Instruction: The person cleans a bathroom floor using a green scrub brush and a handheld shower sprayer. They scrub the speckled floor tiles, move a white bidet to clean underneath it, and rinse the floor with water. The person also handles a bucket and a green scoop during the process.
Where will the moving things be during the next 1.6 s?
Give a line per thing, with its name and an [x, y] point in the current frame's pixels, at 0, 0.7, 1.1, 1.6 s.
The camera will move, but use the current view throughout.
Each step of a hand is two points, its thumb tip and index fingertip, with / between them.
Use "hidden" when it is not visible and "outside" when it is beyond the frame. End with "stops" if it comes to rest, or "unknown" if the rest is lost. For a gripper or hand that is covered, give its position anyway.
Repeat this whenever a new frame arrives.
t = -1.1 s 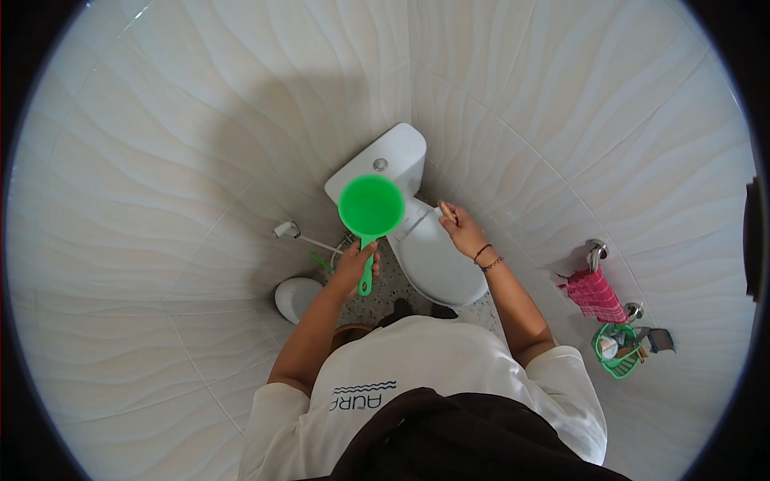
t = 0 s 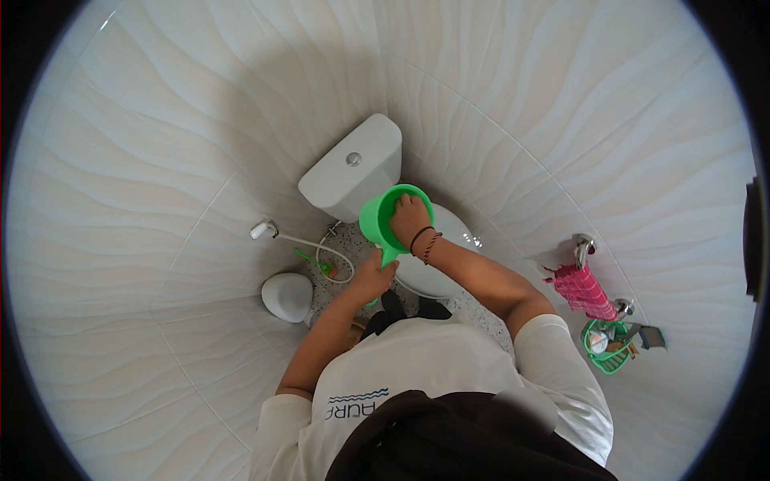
green plastic water scoop: [390, 221] [318, 235] [298, 262] [298, 261]
small brown scrubber: hidden [337, 174] [314, 172] [373, 139]
left hand: [396, 266]/[389, 265] [333, 271]/[333, 272] [316, 291]/[314, 293] [315, 290]/[313, 293]
right hand: [398, 228]/[403, 221] [335, 188]/[334, 173] [322, 177]/[318, 171] [361, 157]/[357, 146]

